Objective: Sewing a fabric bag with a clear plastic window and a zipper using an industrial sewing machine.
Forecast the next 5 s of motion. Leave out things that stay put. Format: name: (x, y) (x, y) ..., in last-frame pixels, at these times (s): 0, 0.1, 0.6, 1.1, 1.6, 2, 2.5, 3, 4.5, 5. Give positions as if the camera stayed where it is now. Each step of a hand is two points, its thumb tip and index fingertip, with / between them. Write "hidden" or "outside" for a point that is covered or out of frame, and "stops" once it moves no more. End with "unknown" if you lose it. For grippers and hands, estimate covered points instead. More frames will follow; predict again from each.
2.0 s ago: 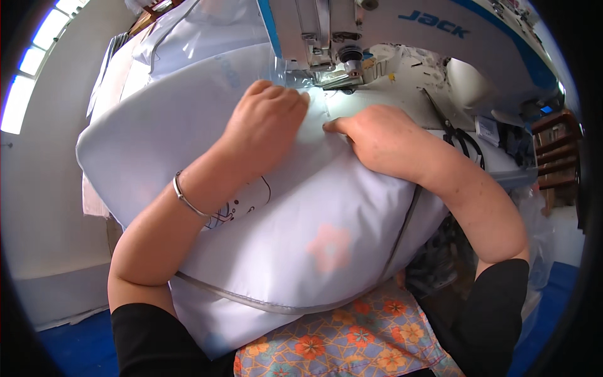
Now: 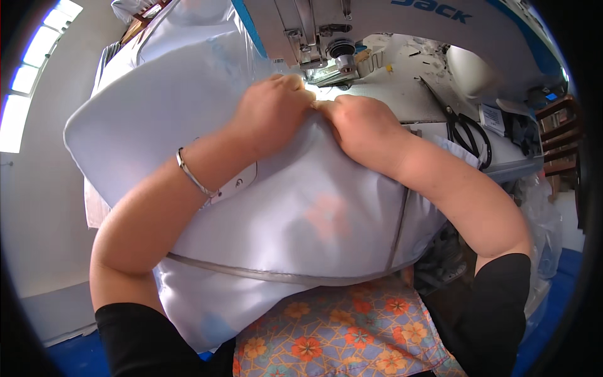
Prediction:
pale lavender fabric bag with clear plastic window: (269, 184) (269, 184) (273, 168) (267, 171) (269, 180) (264, 173) (253, 152) (251, 158) (247, 156) (240, 127)
left hand: (303, 106)/(308, 105) (301, 103)/(305, 103) (302, 93)/(302, 93) (302, 91)/(300, 91) (303, 111)/(307, 109) (301, 106)/(309, 101) (268, 75)/(277, 70) (288, 91)/(288, 89) (277, 86)/(274, 88) (297, 105)/(297, 104)
right hand: (334, 124)/(325, 118) (331, 121)/(323, 114) (349, 104)/(340, 101) (354, 119)/(332, 121) (341, 128)/(326, 119) (336, 121)/(323, 111) (326, 108)/(314, 97) (321, 116)/(313, 108) (330, 108)/(316, 99) (337, 104)/(329, 99)

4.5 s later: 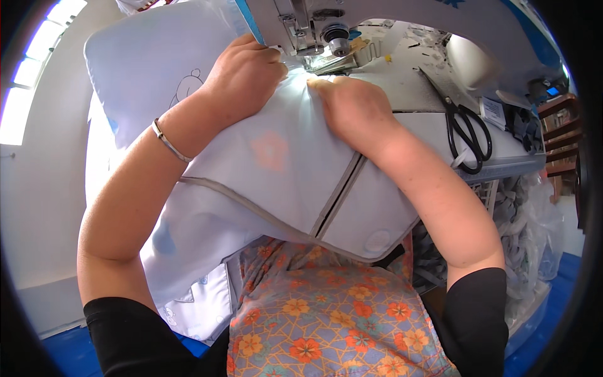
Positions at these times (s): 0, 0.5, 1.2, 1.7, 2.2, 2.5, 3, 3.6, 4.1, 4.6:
pale lavender fabric bag with clear plastic window: (245, 141) (239, 114) (227, 118) (234, 114) (237, 117) (226, 90) (225, 80) (182, 122) (158, 129) (175, 92)
left hand: (275, 73)/(273, 75) (297, 93)/(296, 93) (295, 93)/(297, 88) (308, 87)/(314, 79) (211, 35)/(220, 21) (190, 5)/outside outside (286, 283)/(284, 274) (195, 147)/(193, 137) (215, 113)/(215, 99)
right hand: (328, 95)/(315, 87) (336, 93)/(328, 87) (321, 97)/(313, 91) (332, 93)/(324, 88) (332, 88)/(320, 76) (337, 94)/(322, 79) (325, 107)/(310, 91) (322, 107)/(319, 101) (328, 107)/(325, 106) (303, 117)/(302, 100)

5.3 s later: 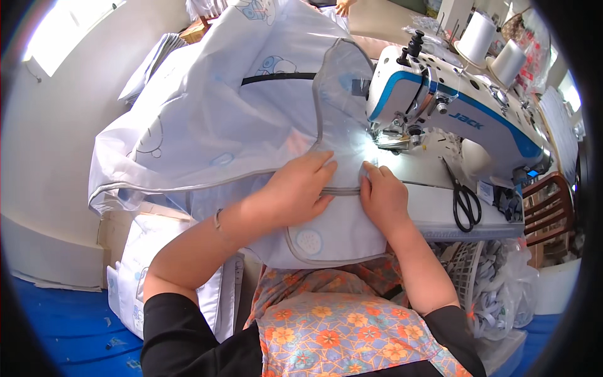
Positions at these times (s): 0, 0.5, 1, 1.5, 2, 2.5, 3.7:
pale lavender fabric bag with clear plastic window: (254, 132) (262, 131) (281, 138) (283, 137) (294, 127) (295, 129) (291, 110)
left hand: (320, 193)/(336, 166) (346, 167)/(353, 159) (359, 172)/(361, 167) (363, 170)/(367, 162) (366, 164)/(371, 160) (336, 187)/(346, 166) (309, 53)/(300, 54)
right hand: (366, 180)/(366, 165) (371, 179)/(371, 168) (366, 175)/(369, 177) (373, 170)/(375, 172) (376, 179)/(370, 165) (370, 174)/(366, 155) (329, 139)/(329, 132)

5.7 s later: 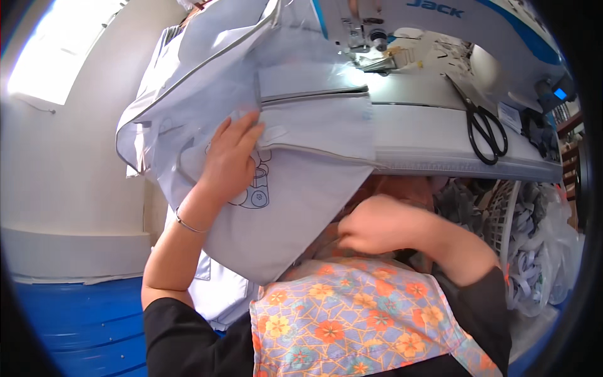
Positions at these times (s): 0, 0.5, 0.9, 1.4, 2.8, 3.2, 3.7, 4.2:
pale lavender fabric bag with clear plastic window: (254, 137) (246, 124) (247, 121) (275, 102) (300, 75) (298, 79) stops
white fabric strap: hidden hidden hidden hidden hidden hidden (527, 260) (571, 226)
left hand: (253, 143)/(260, 122) (184, 96)/(189, 84) (288, 313)/(306, 303) (378, 158)/(386, 146) (359, 90)/(367, 82) (369, 106)/(377, 88) (373, 108)/(380, 93) (446, 144)/(463, 126)
right hand: (331, 229)/(333, 224) (299, 168)/(288, 139) (303, 163)/(291, 137) (345, 149)/(349, 116) (350, 146)/(347, 134) (526, 255)/(530, 254) (530, 261)/(530, 261) unknown

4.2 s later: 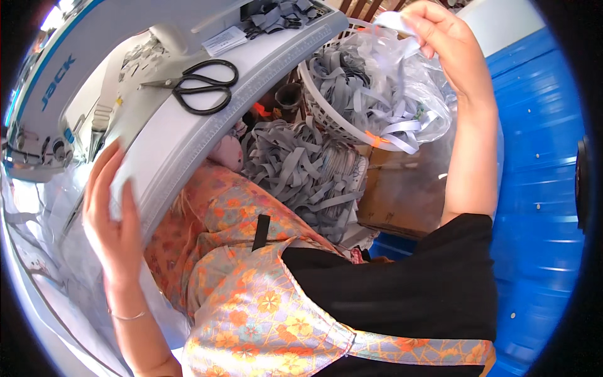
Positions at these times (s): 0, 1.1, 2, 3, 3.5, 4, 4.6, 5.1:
pale lavender fabric bag with clear plastic window: (61, 254) (61, 254) (89, 321) (79, 281) (86, 279) stops
white fabric strap: (394, 23) (145, 297) (181, 323) hidden hidden hidden hidden hidden
left hand: (125, 183)/(119, 149) (97, 253)/(112, 251) (166, 328)/(156, 313) (76, 205)/(77, 204) (77, 200)/(77, 196) (80, 197)/(77, 198) (81, 203)/(77, 201) outside/(144, 369)
right hand: (419, 21)/(413, 25) (110, 258)/(120, 251) (75, 319)/(70, 318) (123, 249)/(114, 248) (96, 237)/(79, 231) (105, 247)/(89, 240) (96, 216)/(85, 217) (102, 215)/(94, 212)

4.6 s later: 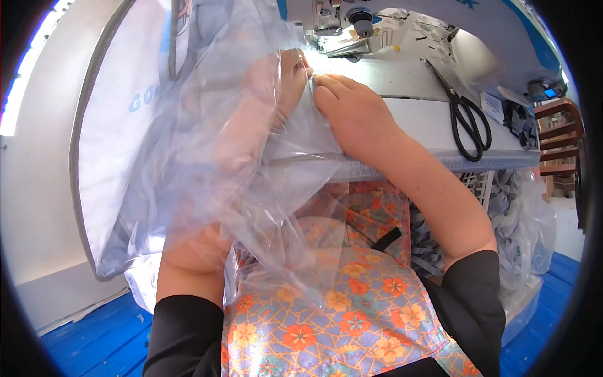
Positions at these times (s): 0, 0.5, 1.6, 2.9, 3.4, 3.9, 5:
pale lavender fabric bag with clear plastic window: (198, 132) (213, 132) (209, 127) (228, 112) (211, 125) (209, 132) (190, 149)
left hand: (302, 75)/(298, 68) (273, 338)/(297, 311) (320, 94)/(328, 78) (323, 85)/(333, 69) (321, 85)/(327, 67) (316, 87)/(328, 67) (305, 97)/(312, 76)
right hand: (331, 111)/(321, 98) (331, 114)/(328, 104) (352, 143)/(342, 131) (358, 127)/(350, 118) (358, 74)/(346, 67) (352, 75)/(345, 64) (343, 74)/(335, 62)

